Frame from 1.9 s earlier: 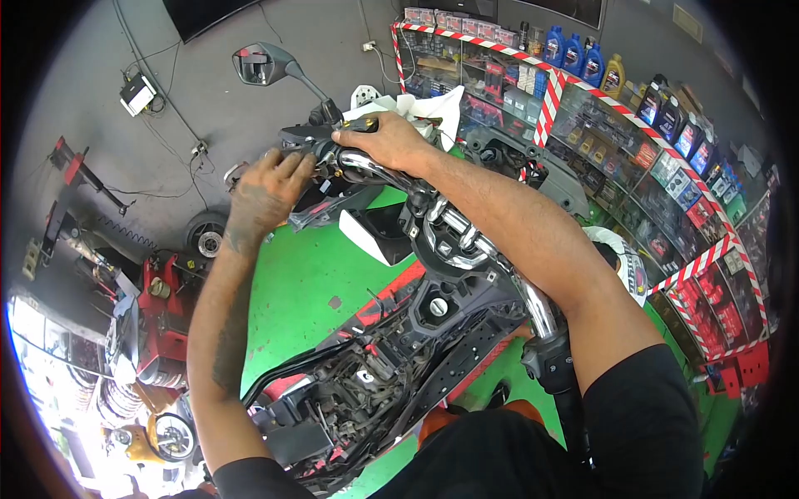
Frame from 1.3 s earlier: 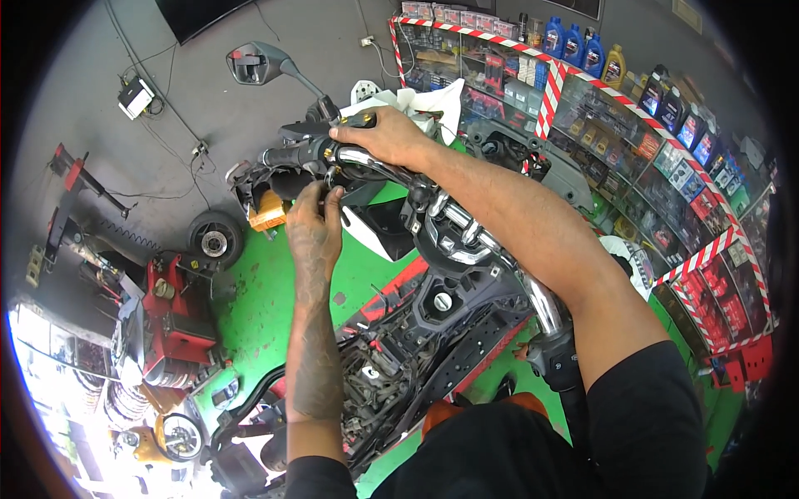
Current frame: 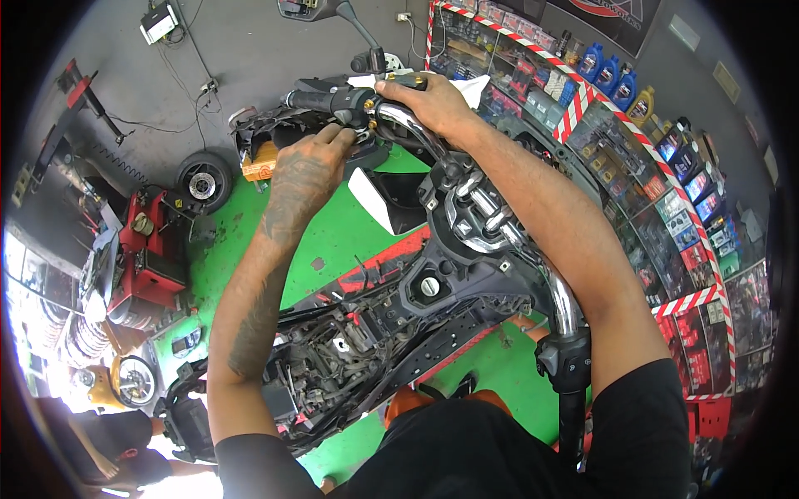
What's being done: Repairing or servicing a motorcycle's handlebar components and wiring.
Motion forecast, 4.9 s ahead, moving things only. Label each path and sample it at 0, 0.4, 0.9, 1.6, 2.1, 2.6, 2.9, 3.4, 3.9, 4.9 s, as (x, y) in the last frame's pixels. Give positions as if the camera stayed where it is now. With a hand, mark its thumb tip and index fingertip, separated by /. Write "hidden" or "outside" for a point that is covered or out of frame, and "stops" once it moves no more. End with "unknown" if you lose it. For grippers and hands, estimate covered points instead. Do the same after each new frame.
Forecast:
metal L-shaped socket wrench: (348, 120) (368, 145) (393, 176) (389, 175) (386, 174) (399, 168) (362, 128) (368, 149) (374, 170) (339, 136)
left hand: (349, 147)/(347, 134) (338, 142)/(349, 123) (386, 142)/(375, 145) (365, 146)/(361, 139) (384, 145)/(378, 144) (386, 145)/(379, 150) (362, 144)/(352, 134) (356, 145)/(346, 134) (365, 135)/(362, 145) (351, 126)/(351, 121)
right hand: (378, 89)/(391, 97) (384, 82)/(391, 94) (391, 85)/(396, 91) (380, 118)/(407, 73) (379, 118)/(401, 74) (375, 118)/(400, 76) (369, 116)/(398, 74) (369, 119)/(392, 79) stops

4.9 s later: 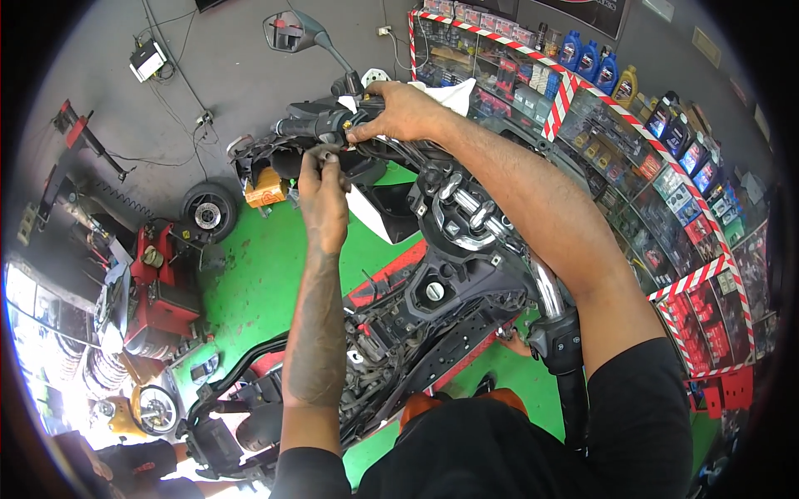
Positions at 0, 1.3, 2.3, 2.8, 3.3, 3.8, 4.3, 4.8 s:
left hand: (339, 149)/(339, 144) (350, 142)/(344, 126) (349, 142)/(337, 130) (362, 137)/(350, 130) (363, 134)/(347, 127) (363, 145)/(352, 145) (359, 147)/(348, 147) (359, 154)/(349, 148)
right hand: (352, 143)/(371, 99) (349, 127)/(366, 94) (349, 127)/(363, 92) (355, 126)/(371, 90) (354, 123)/(369, 89) (354, 141)/(372, 93) stops

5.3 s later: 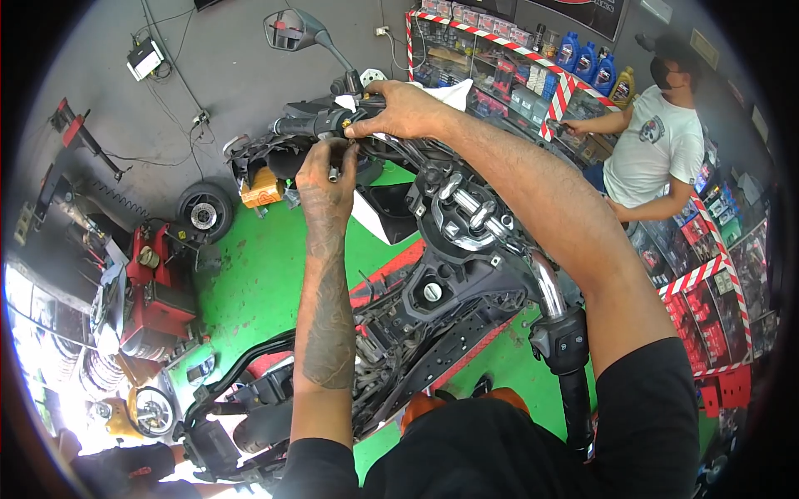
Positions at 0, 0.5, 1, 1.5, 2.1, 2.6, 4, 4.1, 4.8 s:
metal L-shaped socket wrench: (335, 167) (335, 168) (332, 164) (330, 165) (332, 165) (329, 162) (325, 139) (325, 142) (337, 148)
left hand: (358, 149)/(345, 144) (362, 150)/(348, 145) (354, 152)/(342, 148) (352, 147)/(342, 143) (352, 151)/(341, 138) (351, 148)/(342, 148) (338, 130)/(332, 119) (340, 130)/(334, 119) (348, 132)/(341, 115)

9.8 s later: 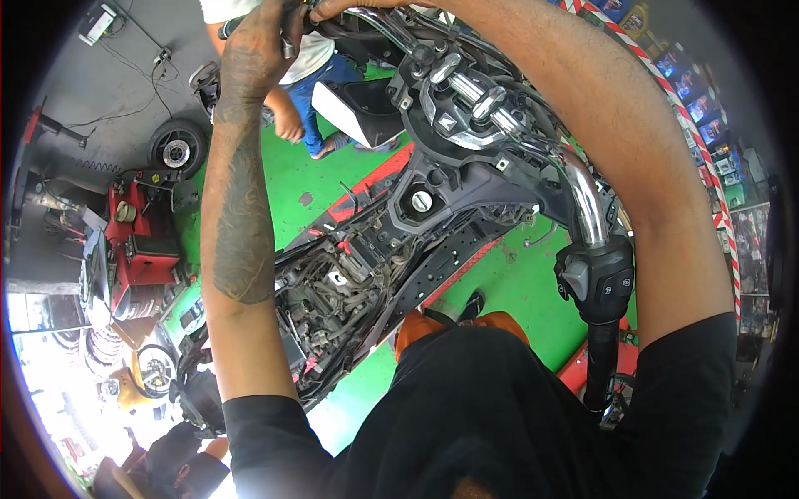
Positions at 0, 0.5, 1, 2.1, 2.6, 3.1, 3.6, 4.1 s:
left hand: (302, 11)/outside (304, 7)/outside (305, 5)/outside outside outside outside outside (305, 4)/(288, 11)

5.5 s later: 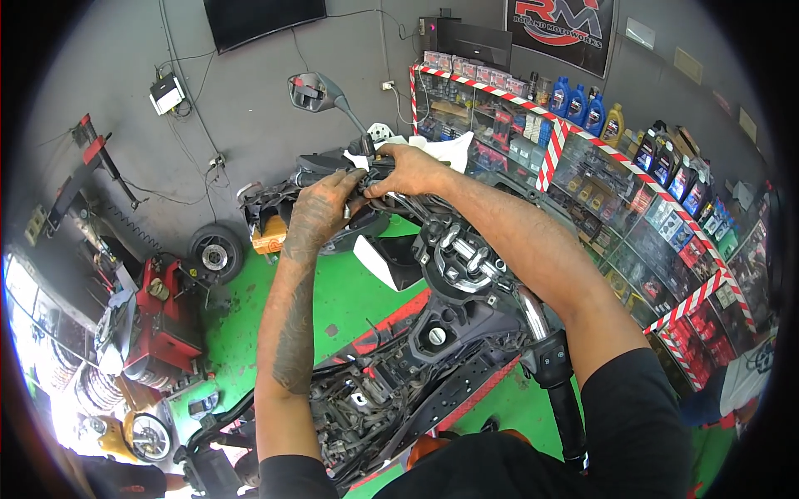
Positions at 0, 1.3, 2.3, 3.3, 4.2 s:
metal L-shaped socket wrench: (346, 210) (354, 390) (362, 401) (359, 403) (472, 425)
side mirror with brake master cylinder assembly: (367, 143) (408, 104) (383, 135) (366, 163) hidden
left hand: (362, 201)/(360, 172) (355, 394)/(359, 391) (373, 397)/(376, 397) (375, 393)/(378, 392) (466, 423)/(467, 428)
right hand: (370, 197)/(380, 161) (403, 128)/(413, 122) (381, 156)/(392, 151) (382, 167)/(394, 171) (684, 310)/(668, 299)

